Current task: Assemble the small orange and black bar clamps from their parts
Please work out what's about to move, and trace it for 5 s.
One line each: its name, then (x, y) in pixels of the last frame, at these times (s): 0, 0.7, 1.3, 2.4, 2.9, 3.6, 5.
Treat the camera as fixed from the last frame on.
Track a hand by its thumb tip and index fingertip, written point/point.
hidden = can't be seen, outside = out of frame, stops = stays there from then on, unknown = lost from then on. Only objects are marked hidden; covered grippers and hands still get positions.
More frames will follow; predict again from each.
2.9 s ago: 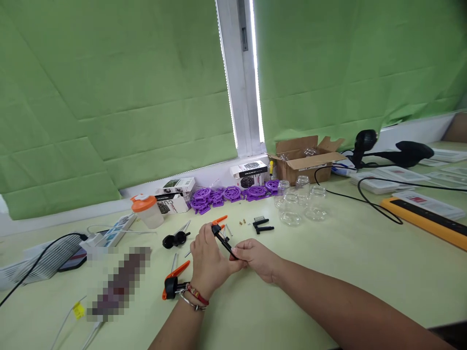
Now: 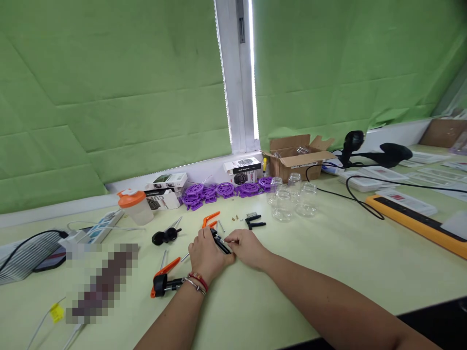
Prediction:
orange and black clamp body with metal bar: (215, 234) (214, 235) (212, 234) (207, 230) (205, 231) hidden hidden
black clamp handle: (223, 247) (224, 248) (222, 249) (219, 248) (231, 243) (230, 235) (259, 233)
left hand: (230, 252)/(214, 233) (228, 251)/(215, 235) (230, 254)/(210, 231) (224, 252)/(204, 222) (208, 236)/(204, 226) (221, 231)/(227, 237) (225, 240)/(228, 234)
right hand: (231, 246)/(222, 246) (232, 246)/(222, 242) (237, 245)/(228, 241) (226, 241)/(229, 247) (235, 249)/(241, 255) (231, 233)/(233, 234) (261, 233)/(267, 233)

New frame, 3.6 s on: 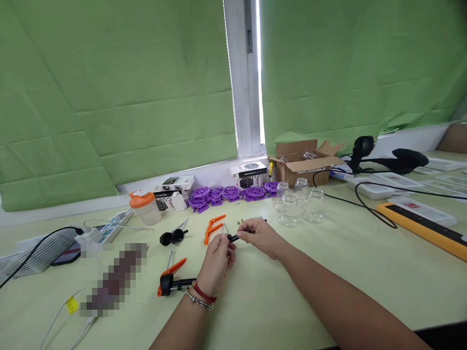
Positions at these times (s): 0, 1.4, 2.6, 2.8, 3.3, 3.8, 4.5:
black clamp handle: (236, 237) (265, 237) hidden hidden (267, 235) stops
small metal spring: hidden hidden (248, 217) (252, 212) (258, 208) hidden hidden
left hand: (227, 233)/(233, 239) (231, 242)/(234, 236) (234, 242)/(237, 237) (235, 243)/(238, 238) (235, 244)/(239, 239) (232, 244)/(236, 239) (236, 246)/(239, 241)
right hand: (238, 235)/(239, 237) (267, 237)/(273, 237) (246, 223)/(247, 224) (252, 217)/(253, 219) (258, 210)/(259, 213) (265, 214)/(261, 216) (264, 214)/(258, 215)

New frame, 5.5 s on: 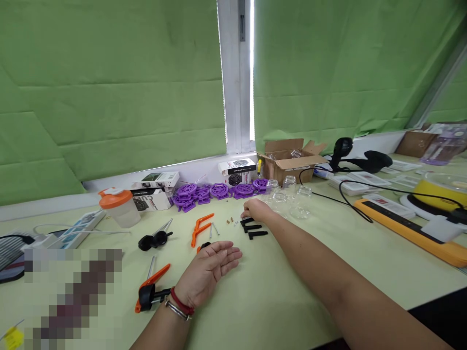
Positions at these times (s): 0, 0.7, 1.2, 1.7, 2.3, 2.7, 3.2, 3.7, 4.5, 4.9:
orange and black clamp body with metal bar: (205, 246) (205, 246) (216, 250) (222, 251) (222, 250) (220, 261) (220, 260) (230, 270) (198, 246) (216, 252)
orange clamp lever: hidden (207, 267) (219, 267) (223, 266) (218, 268) (215, 279) (212, 283) (206, 278) (196, 269) (211, 282)
left hand: (228, 250)/(231, 245) (194, 241)/(194, 236) (216, 248)/(217, 247) (219, 248)/(218, 247) (217, 245)/(220, 250) (231, 266)/(221, 261) (228, 261)/(217, 263) (235, 274)/(232, 270) (204, 246)/(204, 246) (214, 263)/(219, 249)
right hand: (241, 217)/(248, 215) (223, 230)/(233, 235) (223, 248)/(224, 254) (226, 248)/(228, 255) (228, 245)/(229, 247) (228, 261)/(233, 260) (226, 262)/(232, 263) (226, 253)/(228, 258) (224, 233)/(219, 234) (218, 240)/(219, 244)

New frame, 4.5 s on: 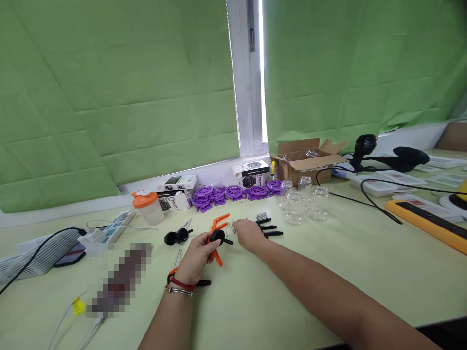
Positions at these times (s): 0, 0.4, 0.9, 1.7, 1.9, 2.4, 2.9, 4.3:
orange and black clamp body with metal bar: (217, 238) (233, 244) (260, 223) (234, 241) (211, 228) (192, 226) (190, 230) (190, 230)
orange and black clamp body with metal bar: (171, 277) (171, 277) (171, 277) (171, 277) (171, 277) (171, 277) (181, 279) (237, 229)
black clamp handle: (204, 283) (204, 283) (204, 283) (204, 283) (204, 283) (204, 283) (204, 283) (246, 252)
orange clamp lever: (217, 257) (230, 267) (215, 234) (226, 229) stops
left hand: (222, 240)/(222, 241) (232, 256)/(235, 245) (215, 241)/(213, 240) (240, 247)/(235, 226) (217, 230)/(215, 219) (195, 225)/(191, 223) (190, 267)/(183, 259) (243, 261)/(227, 222)
right hand: (240, 231)/(235, 232) (234, 236)/(235, 240) (260, 215)/(261, 219) (243, 250)/(234, 231) (246, 250)/(233, 229) (245, 253)/(234, 246) (243, 258)/(234, 253) (243, 245)/(244, 259)

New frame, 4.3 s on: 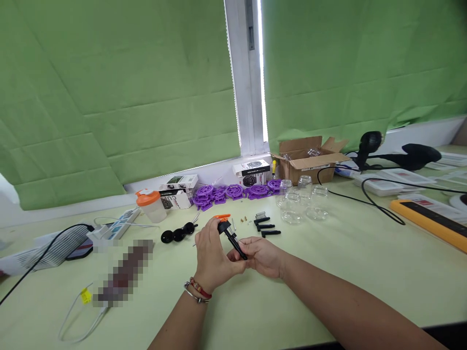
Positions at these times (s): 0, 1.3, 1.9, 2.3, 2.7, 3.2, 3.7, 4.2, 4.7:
orange and black clamp body with metal bar: (223, 227) (221, 234) (222, 236) (223, 236) (223, 237) (222, 239) (221, 240) stops
black clamp handle: (239, 250) (233, 248) (234, 249) (233, 249) (233, 250) (232, 251) stops
left hand: (239, 259)/(223, 220) (240, 252)/(223, 231) (238, 252)/(225, 233) (240, 253)/(225, 237) (243, 256)/(224, 239) (243, 258)/(222, 239) stops
right hand: (238, 243)/(238, 257) (241, 247)/(232, 244) (240, 249)/(229, 245) (241, 251)/(230, 249) (250, 246)/(241, 240) (279, 263)/(272, 267) (269, 297)/(254, 287) (244, 263)/(243, 247) (243, 250)/(245, 256)

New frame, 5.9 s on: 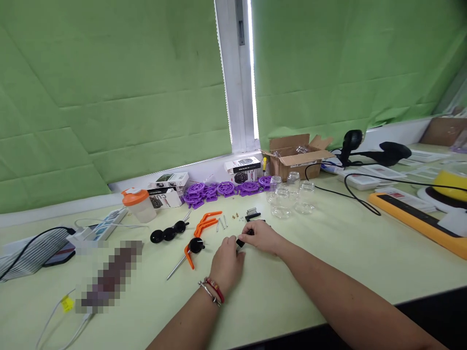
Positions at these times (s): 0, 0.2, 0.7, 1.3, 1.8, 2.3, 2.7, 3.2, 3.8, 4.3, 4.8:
black clamp handle: (241, 242) (244, 239) (262, 236) (268, 233) stops
small metal spring: hidden hidden (237, 240) (237, 241) (242, 224) (253, 199) (244, 205) (245, 206) (248, 199) hidden hidden
left hand: (241, 253)/(240, 244) (239, 248)/(241, 248) (236, 246)/(238, 249) (234, 248)/(238, 244) (234, 243)/(229, 227) (236, 248)/(234, 231) (237, 250)/(236, 233) (237, 251)/(237, 233) (237, 251)/(237, 234) (238, 251)/(237, 234) (196, 240)/(189, 239)
right hand: (240, 237)/(243, 239) (244, 232)/(247, 236) (271, 239)/(268, 236) (243, 246)/(241, 249) (243, 230)/(244, 230) (257, 204)/(254, 203) (249, 206)/(247, 206) (249, 207)/(247, 207) (251, 201)/(249, 202) (252, 208)/(249, 208) (238, 214)/(236, 217)

